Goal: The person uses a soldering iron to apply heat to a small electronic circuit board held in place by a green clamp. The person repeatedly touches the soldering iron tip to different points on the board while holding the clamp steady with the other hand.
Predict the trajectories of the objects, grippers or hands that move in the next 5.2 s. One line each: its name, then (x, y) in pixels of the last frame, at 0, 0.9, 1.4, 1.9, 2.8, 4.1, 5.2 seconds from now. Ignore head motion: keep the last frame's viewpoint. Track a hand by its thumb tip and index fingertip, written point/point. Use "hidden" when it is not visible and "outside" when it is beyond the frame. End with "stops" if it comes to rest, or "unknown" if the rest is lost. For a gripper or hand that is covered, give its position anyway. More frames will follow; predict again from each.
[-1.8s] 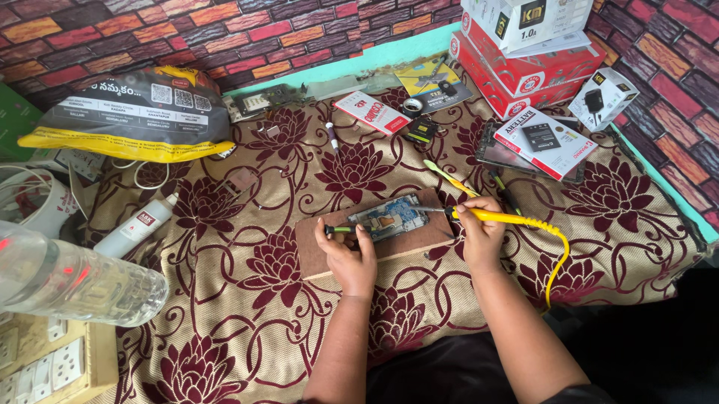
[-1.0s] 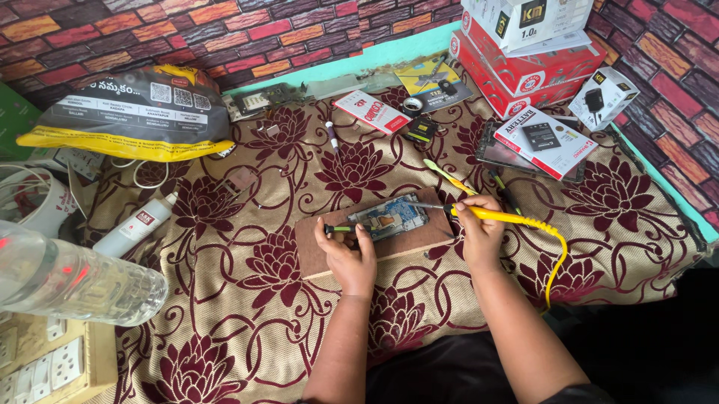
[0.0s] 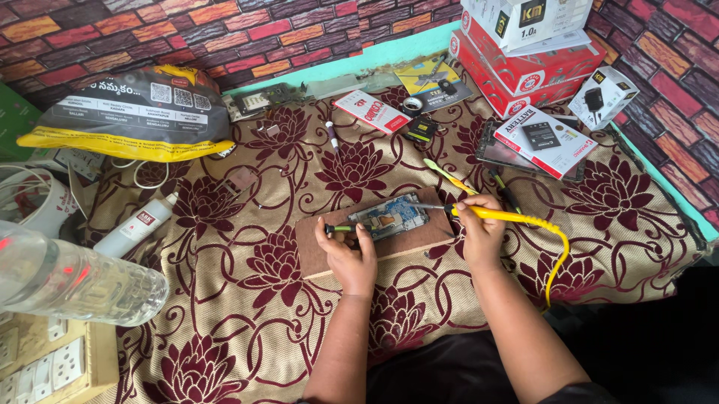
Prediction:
yellow soldering iron: (477, 212) (475, 211) (476, 212) (474, 211) (479, 209) (475, 216) (459, 216)
right hand: (459, 207)/(466, 204) (457, 205)/(464, 203) (458, 204)/(465, 203) (455, 206)/(462, 203) (462, 203)/(467, 200) (461, 207)/(470, 205) (439, 210)/(446, 206)

